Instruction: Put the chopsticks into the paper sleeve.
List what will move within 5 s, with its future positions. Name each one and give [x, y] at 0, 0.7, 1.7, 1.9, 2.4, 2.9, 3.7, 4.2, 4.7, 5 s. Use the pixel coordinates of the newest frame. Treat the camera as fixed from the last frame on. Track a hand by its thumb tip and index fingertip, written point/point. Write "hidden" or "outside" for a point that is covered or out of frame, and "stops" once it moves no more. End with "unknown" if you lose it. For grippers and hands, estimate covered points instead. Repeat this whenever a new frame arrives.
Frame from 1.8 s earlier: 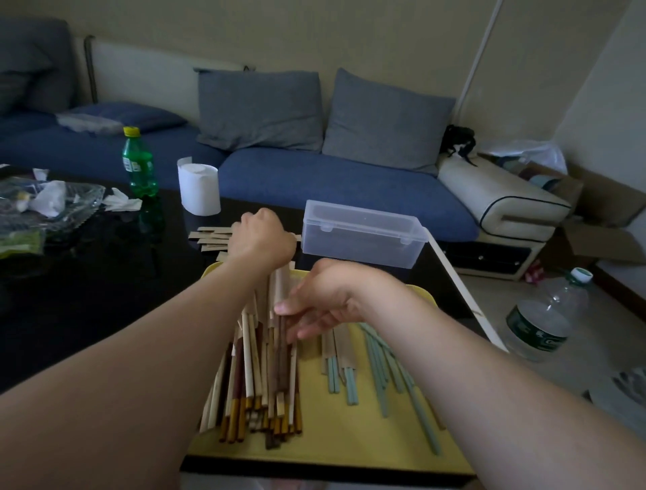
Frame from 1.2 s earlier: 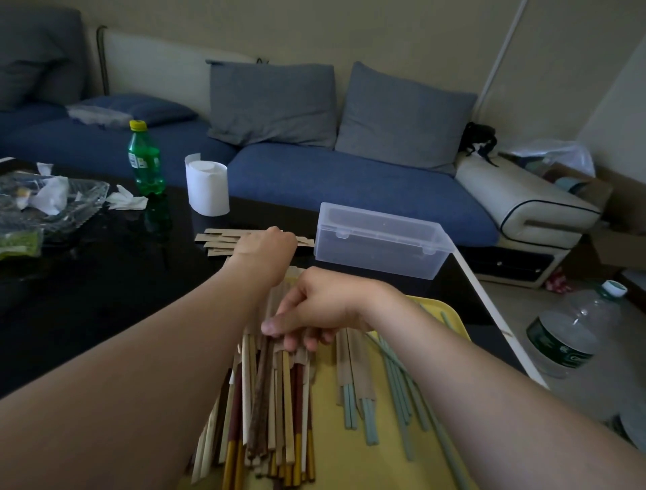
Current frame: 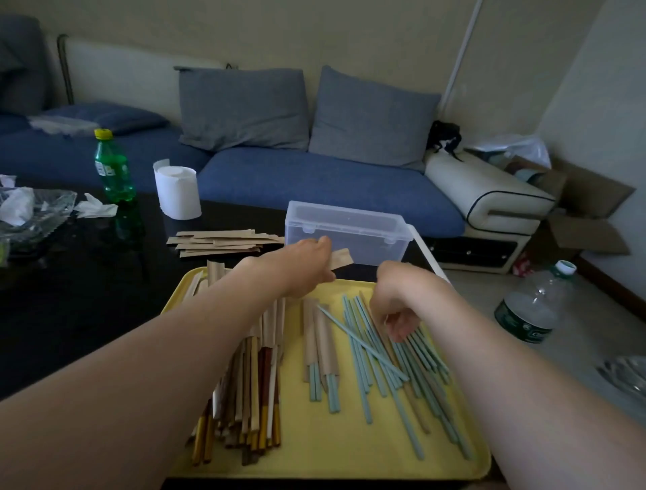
brown paper sleeve: [328, 262] [318, 270] [334, 253] [343, 260] [344, 255] [355, 277] [359, 277] [332, 244] [350, 249] [349, 254]
light wooden chopstick: [404, 384] [391, 353] [392, 319] [385, 320] [369, 303] [375, 329] [377, 328] [332, 294] [352, 306] [349, 308]
light wooden chopstick: hidden [437, 387] [437, 387] [437, 387] [437, 387] [437, 387] [422, 392] [390, 361] [362, 325] [357, 315]
left hand: [330, 275]/[325, 262] [328, 286]/[343, 274] [341, 274]/[360, 267] [349, 258]/[366, 254] [358, 266]/[331, 224] [363, 284]/[349, 249] [364, 284]/[356, 277] [336, 252]/[333, 245] [355, 258]/[357, 256] [352, 260]/[355, 262]
right hand: [385, 317]/[388, 313] [381, 333]/[389, 335] [360, 289]/[362, 297] [366, 285]/[362, 297] [367, 294]/[361, 276] [401, 305]/[405, 310] [408, 355]/[414, 350] [382, 348]/[384, 353] [359, 311]/[359, 319] [354, 312]/[356, 320]

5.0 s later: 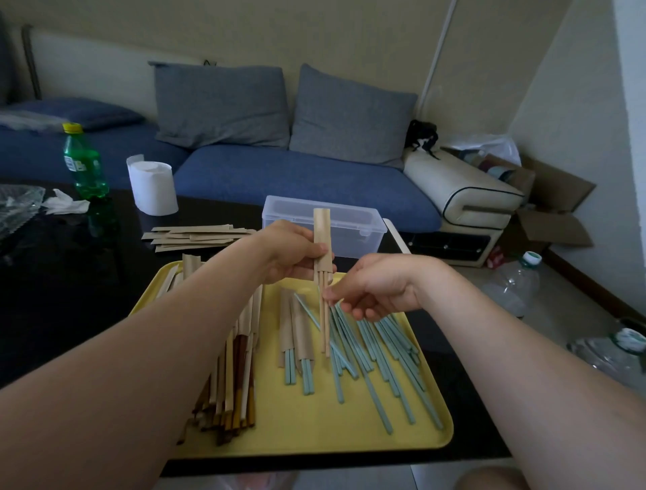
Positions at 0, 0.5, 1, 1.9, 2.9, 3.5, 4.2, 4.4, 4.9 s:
brown paper sleeve: [323, 245] [317, 245] [260, 274] [220, 301] stops
light wooden chopstick: [322, 295] [320, 293] [259, 333] [210, 347] stops
light wooden chopstick: [327, 299] [325, 295] [264, 333] [216, 347] stops
brown paper sleeve: hidden hidden hidden hidden [239, 240] [253, 222] [292, 239] [289, 238] [289, 258]
mint green chopstick: [326, 336] [326, 336] [326, 336] [326, 336] [326, 336] [326, 336] [328, 304] [335, 262] [334, 263]
left hand: [324, 249]/[328, 252] [319, 250]/[319, 255] [245, 227]/[239, 231] [222, 255]/[211, 232] [242, 244]/[236, 242] [250, 216]/[242, 221] [287, 244]/[286, 251] [299, 250]/[285, 244] [301, 256]/[293, 258]
right hand: [326, 299]/[330, 307] [319, 298]/[322, 310] [261, 294]/[263, 303] [255, 250]/[271, 244] [289, 241]/[286, 208] [301, 247]/[299, 236] [313, 287]/[326, 294] [328, 248]/[334, 257] [329, 263]/[320, 268]

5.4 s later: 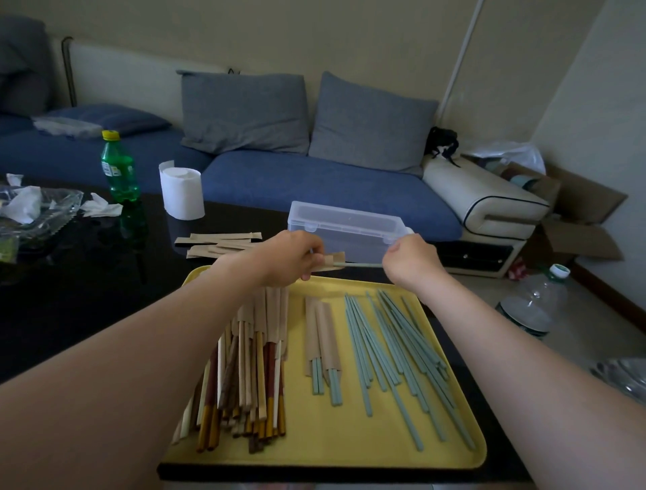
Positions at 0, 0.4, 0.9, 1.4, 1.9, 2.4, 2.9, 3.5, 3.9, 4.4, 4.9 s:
brown paper sleeve: [318, 262] [322, 273] [311, 275] [310, 276] [309, 266] [304, 263] [303, 269] [306, 271] [315, 274] [322, 272] [327, 304]
mint green chopstick: [358, 265] [332, 278] [321, 280] [320, 280] [315, 269] [312, 266] [315, 272] [315, 275] [323, 277] [330, 275] [337, 311]
mint green chopstick: hidden hidden hidden [365, 347] [360, 313] [359, 286] [361, 276] [354, 277] [335, 273] [332, 270] [340, 308]
left hand: [324, 258]/[321, 265] [326, 270]/[323, 277] [316, 287]/[317, 275] [315, 287]/[316, 275] [318, 278]/[311, 269] [313, 270]/[306, 267] [322, 273]/[314, 274] [316, 273]/[312, 274] [320, 276]/[324, 276] [332, 273]/[333, 274] [328, 291]/[329, 268]
right hand: [394, 257]/[390, 263] [360, 278]/[355, 267] [351, 352]/[366, 347] [362, 344]/[369, 340] [363, 309]/[363, 311] [368, 292]/[372, 297] [375, 280]/[365, 286] [384, 288]/[371, 292] [362, 275]/[352, 276] [366, 257]/[354, 231] [341, 307]/[341, 288]

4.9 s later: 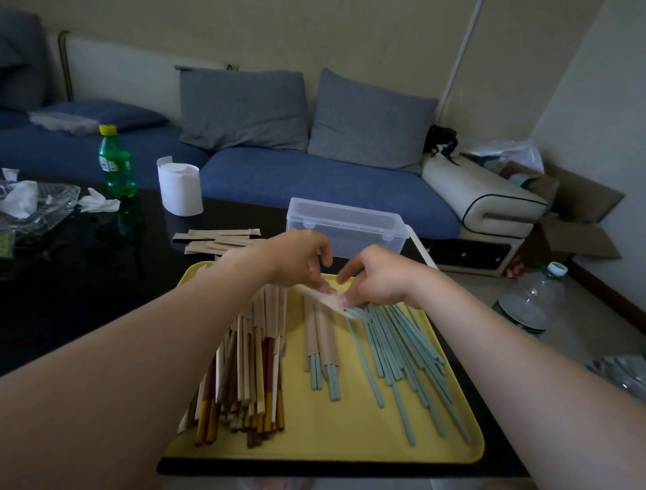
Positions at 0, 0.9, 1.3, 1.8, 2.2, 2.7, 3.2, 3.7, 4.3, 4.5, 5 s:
brown paper sleeve: [325, 300] [306, 329] stops
mint green chopstick: [335, 307] [306, 354] stops
mint green chopstick: [338, 304] [311, 354] stops
brown paper sleeve: hidden hidden [255, 242] [258, 245] [256, 239] [306, 212] [324, 237] [320, 254] [322, 256] [319, 261] [324, 265]
mint green chopstick: [363, 357] [360, 361] [327, 284] [314, 274] [323, 273] [349, 233] [369, 254] [353, 251] [338, 256] [330, 262] [332, 268]
left hand: [327, 288]/[327, 264] [256, 264]/[263, 245] [259, 263]/[270, 241] [259, 249]/[262, 240] [272, 240]/[268, 233] [327, 216]/[321, 206] [344, 251]/[332, 255] [344, 263]/[333, 270] [352, 255]/[332, 271] [343, 266]/[331, 269] [328, 274]/[331, 270]
right hand: [340, 303]/[340, 284] [347, 339]/[359, 341] [317, 278]/[324, 269] [298, 264]/[307, 256] [309, 263]/[320, 259] [354, 238]/[358, 241] [374, 258]/[374, 257] [352, 249]/[344, 250] [351, 245]/[351, 230] [381, 269]/[380, 279] [367, 322]/[372, 321]

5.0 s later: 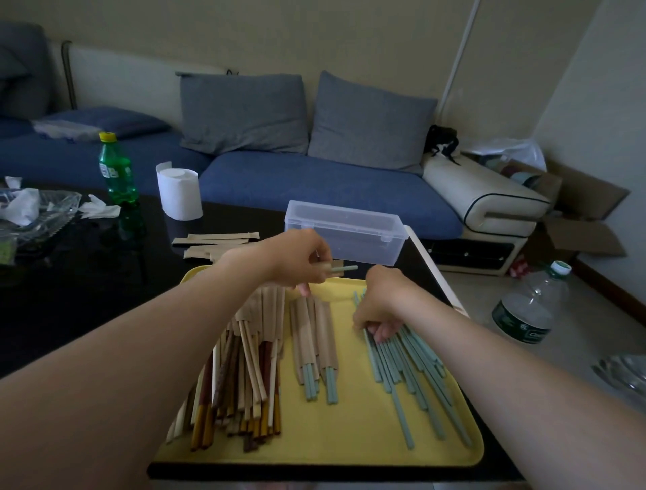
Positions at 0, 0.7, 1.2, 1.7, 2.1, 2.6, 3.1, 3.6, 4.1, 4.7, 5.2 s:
brown paper sleeve: [321, 267] [305, 258] [312, 265] [316, 267] [319, 290] [315, 324] stops
mint green chopstick: [328, 270] [309, 261] [318, 268] [323, 270] [325, 304] [316, 345] stops
mint green chopstick: [367, 337] [359, 275] [333, 265] [326, 266] [332, 304] [321, 346] stops
brown paper sleeve: hidden hidden hidden hidden hidden [252, 248] [255, 247] [266, 229] [317, 249] [319, 255] [324, 258]
mint green chopstick: hidden hidden hidden hidden hidden [369, 348] [369, 348] [369, 348] [356, 317] [368, 278] [357, 262]
left hand: [325, 276]/[328, 272] [315, 254]/[313, 259] [319, 266]/[324, 261] [324, 272]/[329, 247] [302, 264]/[308, 234] [246, 259]/[253, 242] [243, 253]/[248, 238] [267, 233]/[258, 229] [317, 255]/[320, 259] [328, 261]/[329, 259] [337, 258]/[334, 267]
right hand: [366, 324]/[370, 323] [369, 280]/[372, 284] [339, 255]/[337, 252] [345, 258]/[333, 241] [339, 302]/[340, 304] [327, 291]/[329, 301] [311, 278]/[316, 272] [364, 290]/[363, 289] [354, 303]/[362, 312] [372, 286]/[375, 286] [366, 256]/[389, 276]

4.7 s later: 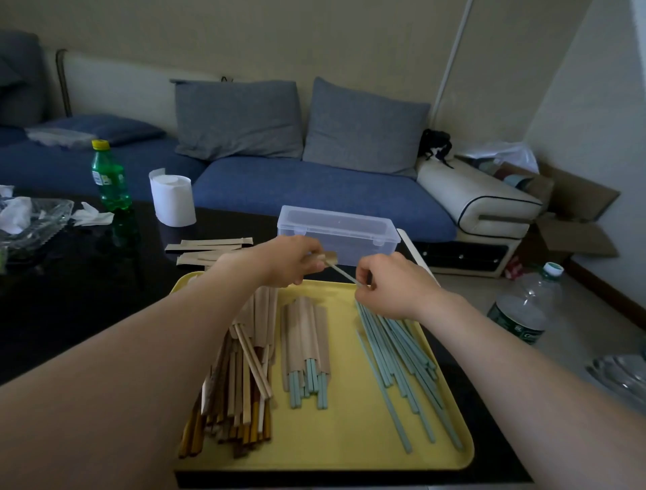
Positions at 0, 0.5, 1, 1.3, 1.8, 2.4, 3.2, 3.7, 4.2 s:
brown paper sleeve: [311, 260] [316, 263] [316, 272] [313, 274] [307, 274] [309, 277] [313, 276] [313, 302] [308, 334]
mint green chopstick: [358, 282] [348, 267] [327, 274] [321, 277] [313, 278] [316, 281] [320, 279] [320, 312] [312, 360]
mint green chopstick: [384, 392] [384, 392] [384, 392] [383, 391] [355, 310] [334, 277] [323, 276] [325, 310] [317, 359]
left hand: [320, 266]/[321, 264] [328, 263]/[326, 272] [328, 273]/[324, 280] [320, 283]/[320, 283] [311, 283]/[313, 280] [314, 281]/[317, 283] [315, 282]/[318, 275] [289, 256]/[295, 236] [239, 277]/[234, 272]
right hand: [364, 290]/[367, 290] [357, 260]/[380, 280] [362, 274]/[354, 265] [363, 356]/[377, 353] [340, 290]/[345, 297] [350, 277]/[335, 274] [351, 271]/[343, 260] [329, 315]/[328, 305] [320, 286]/[319, 300]

